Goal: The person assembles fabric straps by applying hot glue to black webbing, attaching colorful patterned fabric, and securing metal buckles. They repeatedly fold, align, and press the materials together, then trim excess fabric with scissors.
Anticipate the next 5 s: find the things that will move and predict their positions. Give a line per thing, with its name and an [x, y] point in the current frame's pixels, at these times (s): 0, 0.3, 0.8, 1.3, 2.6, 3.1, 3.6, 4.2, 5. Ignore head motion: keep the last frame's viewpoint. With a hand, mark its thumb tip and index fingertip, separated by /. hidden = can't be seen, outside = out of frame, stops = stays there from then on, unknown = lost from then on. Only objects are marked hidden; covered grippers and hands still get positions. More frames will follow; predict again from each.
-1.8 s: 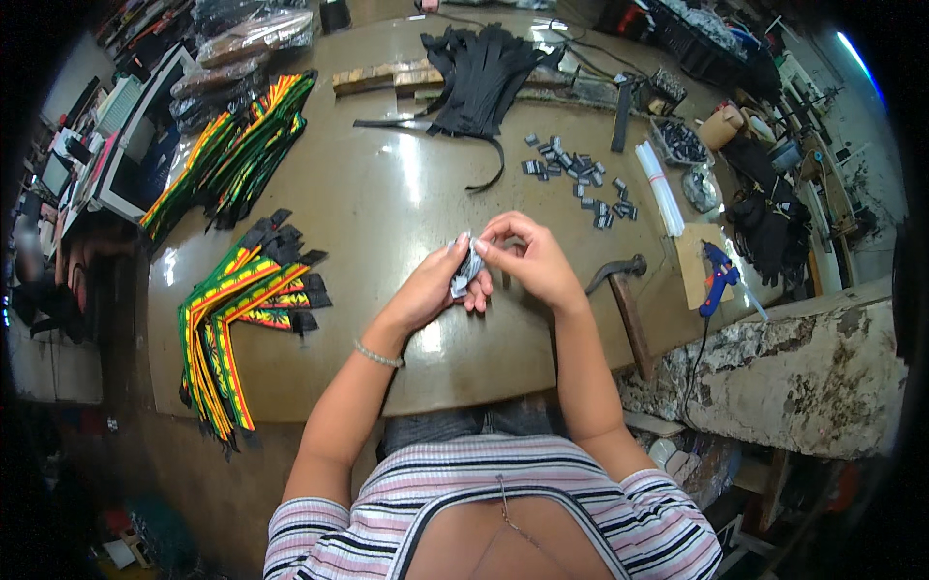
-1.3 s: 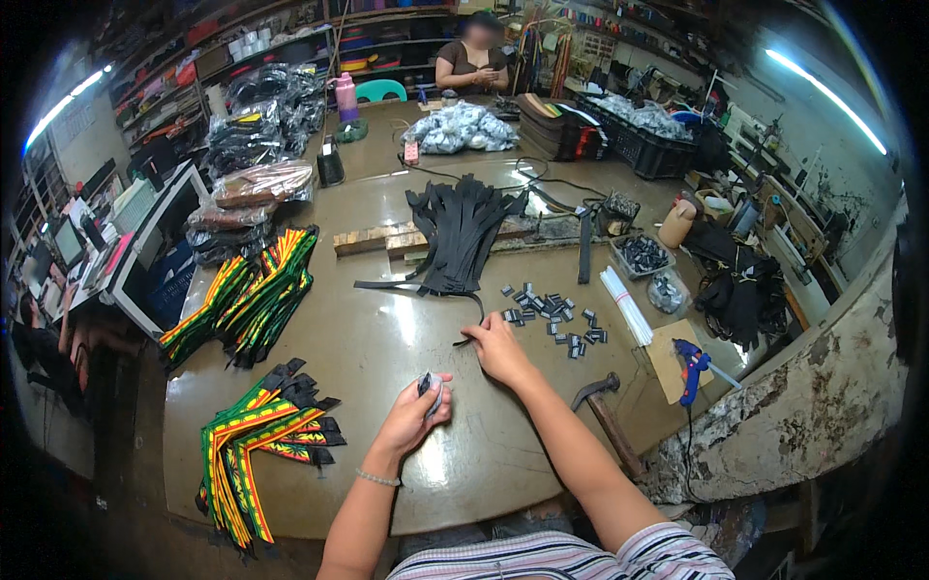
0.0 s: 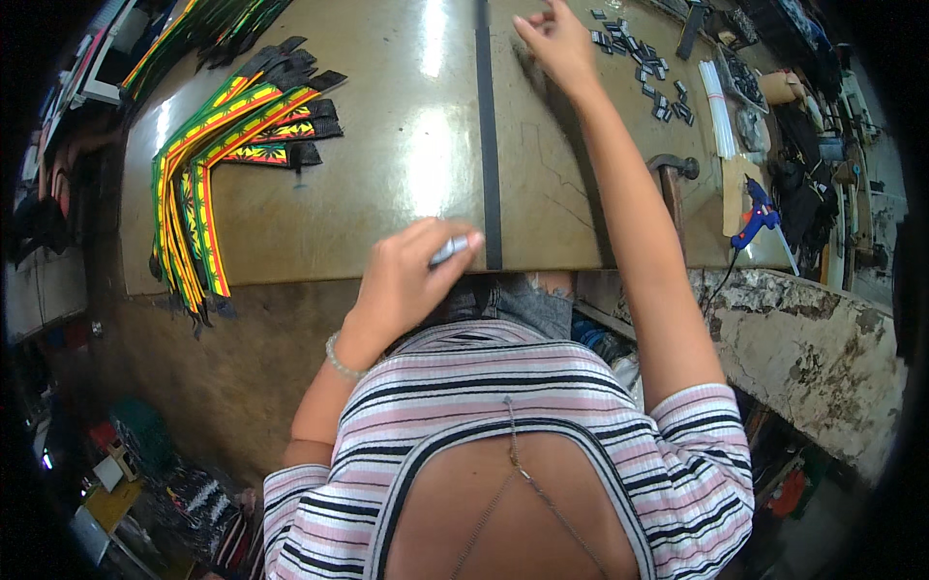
bunch of small fabric labels: [450, 251] [475, 219] [471, 227] [468, 222] [204, 197] [130, 255] [469, 149] [454, 152] [479, 182]
blue hot glue gun: [758, 213] [758, 213] [766, 204] [588, 150] [754, 211] [762, 214] stops
V-shaped green, yellow and red patterned strap: hidden hidden hidden hidden [202, 166] [161, 188] [523, 151] [492, 149] [498, 148]
left hand: [479, 253]/[470, 238] [492, 230]/[492, 187] [497, 239]/[494, 197] [495, 243]/[493, 198] [218, 186]/[196, 195] [151, 218]/[147, 216] [500, 147]/[483, 140] [475, 146]/[453, 147] [478, 173]/[481, 141]
right hand: [511, 20]/[532, 6] [753, 245]/[743, 262] [750, 205]/[774, 217] [580, 166]/[598, 125] [760, 224]/[747, 247] [683, 105]/[685, 79] [542, 152]/[537, 135] [504, 145]/[513, 142] [514, 179]/[500, 149]

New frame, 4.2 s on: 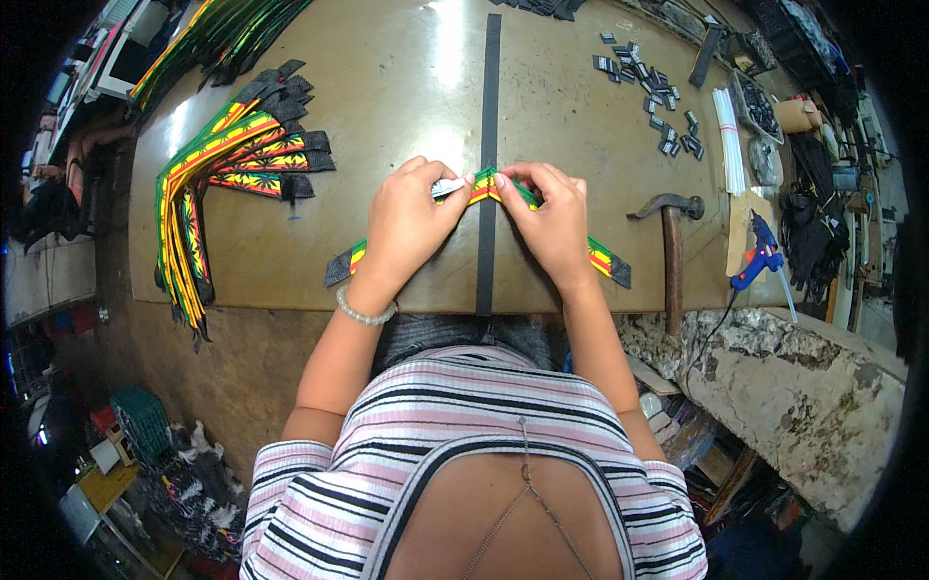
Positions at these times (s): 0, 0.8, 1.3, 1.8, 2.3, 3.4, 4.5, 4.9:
bunch of small fabric labels: [447, 187] [472, 218] [464, 219] [465, 216] [471, 218] [466, 220] [482, 290] [489, 296]
blue hot glue gun: [762, 252] [762, 252] [762, 252] [778, 246] [565, 168] [775, 240] [765, 268] [765, 268]
V-shaped green, yellow and red patterned strap: [486, 186] [492, 184] [488, 184] [489, 185] [491, 186] [490, 187] [521, 218] [526, 222]
left hand: [468, 183]/[447, 181] [471, 209]/[476, 176] [465, 209]/[472, 177] [467, 215]/[473, 180] [473, 212]/[480, 181] [473, 210]/[479, 184] [485, 268]/[494, 232] [485, 273]/[497, 234]
right hand: [498, 182]/[508, 178] [508, 216]/[494, 185] [497, 216]/[486, 174] [757, 235]/[771, 249] [562, 186]/[580, 144] [764, 235]/[768, 241] [556, 273]/[547, 240] [559, 279]/[551, 240]

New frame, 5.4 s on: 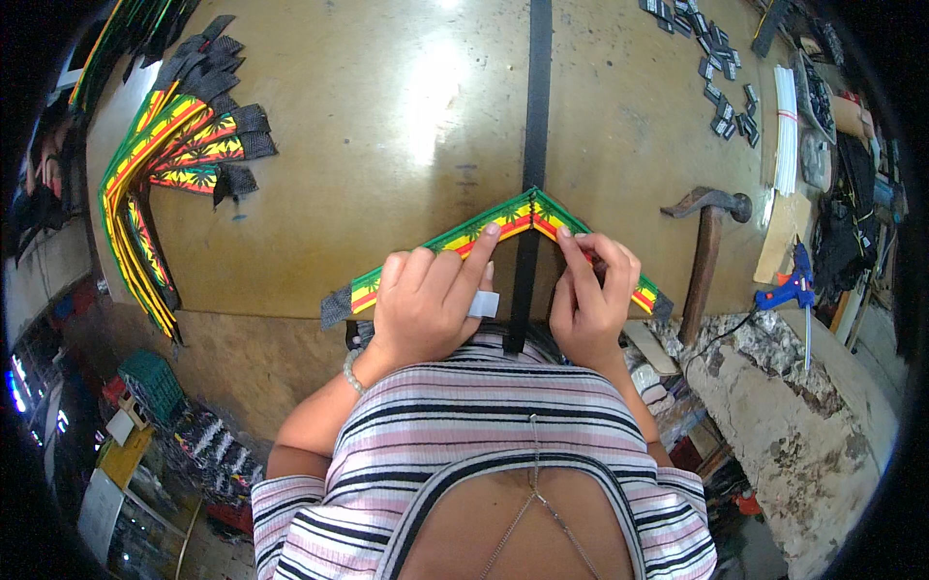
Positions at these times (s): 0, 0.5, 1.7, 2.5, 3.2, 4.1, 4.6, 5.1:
bunch of small fabric labels: [483, 304] [491, 272] [498, 203] [499, 209] [488, 234] [498, 277] [498, 321] [498, 299]
black webbing strip: [534, 162] [534, 162] [534, 162] [537, 186] [545, 199] [560, 248] [576, 272] [575, 272]
V-shaped green, yellow and red patterned strap: [533, 209] [531, 204] [531, 200] [536, 218] [545, 244] [553, 306] [567, 329] [557, 327]
left hand: [478, 271]/[494, 226] [479, 256]/[503, 216] [513, 199]/[502, 180] [506, 223]/[509, 201] [534, 233]/[523, 233] [547, 284]/[524, 291] [563, 313]/[549, 322] [553, 291]/[546, 312]
right hand: [567, 273]/[562, 232] [566, 267]/[558, 229] [552, 213]/[559, 194] [554, 219]/[557, 207] [561, 241]/[550, 240] [576, 296]/[556, 320] [587, 302]/[555, 329] [588, 320]/[548, 325]

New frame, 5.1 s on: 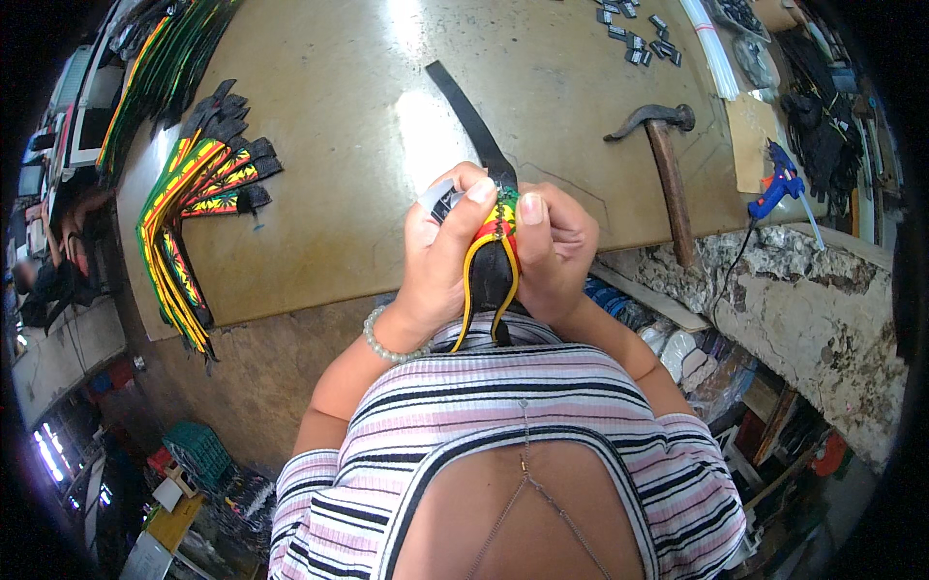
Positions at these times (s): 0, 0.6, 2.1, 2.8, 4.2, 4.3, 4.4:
bunch of small fabric labels: [440, 202] [444, 166] [480, 293] [489, 230] [476, 215] stops
black webbing strip: [498, 168] [470, 134] [476, 159] [479, 146] stops
V-shaped green, yellow and red patterned strap: [499, 217] [478, 159] [485, 177] [497, 176] [488, 168] stops
left hand: [479, 181]/[488, 209] [451, 178]/[439, 148] [497, 300]/[481, 294] [480, 211]/[484, 179] [479, 208]/[474, 175] stops
right hand: [519, 199]/[499, 227] [492, 161]/[501, 148] [508, 210]/[499, 187] [537, 222]/[500, 177] [511, 181]/[510, 169] stops

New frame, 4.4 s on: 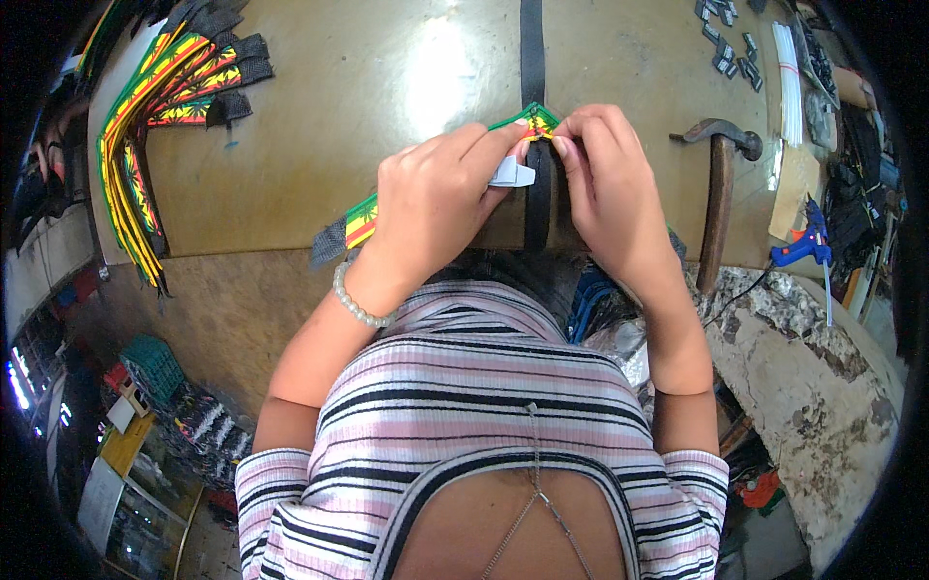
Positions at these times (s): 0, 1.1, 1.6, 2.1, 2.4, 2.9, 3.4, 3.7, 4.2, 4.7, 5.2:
bunch of small fabric labels: [511, 174] [505, 170] [517, 186] [515, 198] [511, 195] [526, 206] [496, 148] [480, 133] [487, 77] outside [478, 114]
black webbing strip: [533, 96] [533, 96] [533, 96] [533, 96] [533, 96] [533, 96] [533, 96] [533, 96] [522, 95] [463, 6] outside
V-shaped green, yellow and red patterned strap: [537, 122] [537, 122] [533, 124] [536, 125] [536, 128] [532, 132] [532, 131] [534, 140] [523, 147] [522, 261] [568, 142]
left hand: [510, 169]/[521, 130] [495, 164]/[514, 138] [520, 168]/[515, 152] [512, 185]/[524, 140] [499, 189]/[531, 133] [487, 198]/[520, 135] [505, 149]/[496, 117] [510, 143]/[493, 134] [530, 92]/[494, 107] outside [533, 136]/[508, 120]
right hand: [560, 148]/[565, 136] [568, 149]/[566, 136] [553, 165]/[554, 143] [565, 198]/[554, 145] [567, 196]/[549, 142] [561, 194]/[544, 140] [556, 145]/[555, 116] [550, 138]/[556, 123] [548, 145]/[550, 135] [554, 260]/[550, 235] [561, 175]/[549, 156]

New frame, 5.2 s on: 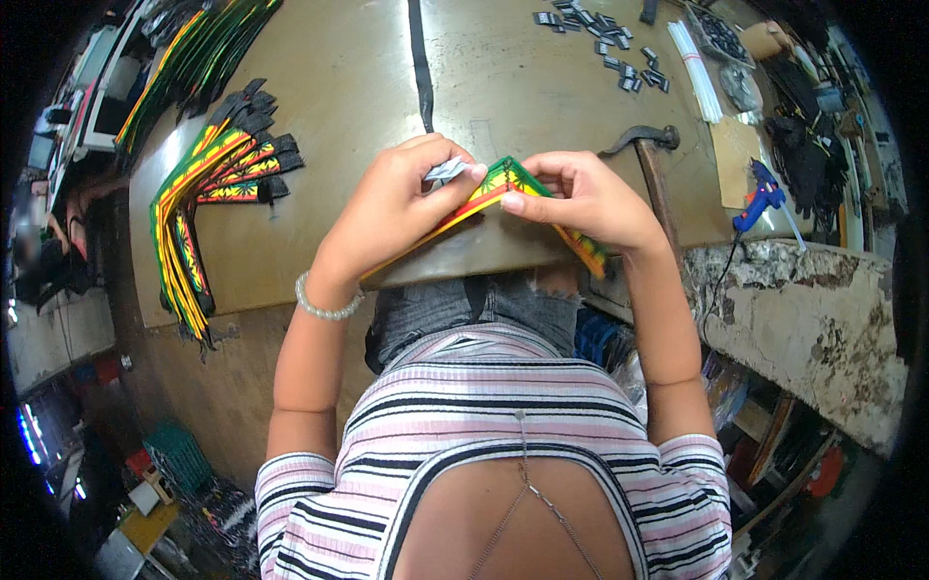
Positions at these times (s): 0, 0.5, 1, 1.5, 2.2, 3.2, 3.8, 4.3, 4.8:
bunch of small fabric labels: [446, 171] [449, 183] [437, 147] [449, 105] [469, 126] [471, 116] [270, 93] [389, 106] [435, 109]
V-shaped green, yellow and red patterned strap: [508, 177] [487, 174] [473, 146] [484, 107] [503, 123] [506, 118] [531, 61] [535, 64] [539, 97]
black-handled scissors: hidden hidden hidden hidden [757, 148] [753, 128] stops
left hand: [481, 176]/[467, 173] [465, 190]/[460, 181] [477, 147]/[455, 171] [484, 106]/[478, 122] [500, 124]/[510, 125] [521, 124]/[515, 129] [350, 45]/[342, 64] [425, 95]/[434, 51] [507, 102]/[494, 91]
right hand: [507, 198]/[502, 193] [587, 150]/[572, 111] [761, 174]/[745, 172] [756, 119]/[757, 122] [754, 160]/[758, 167] [658, 80]/[651, 74] [566, 88]/[560, 69] [581, 84]/[564, 68] [557, 109]/[553, 86]

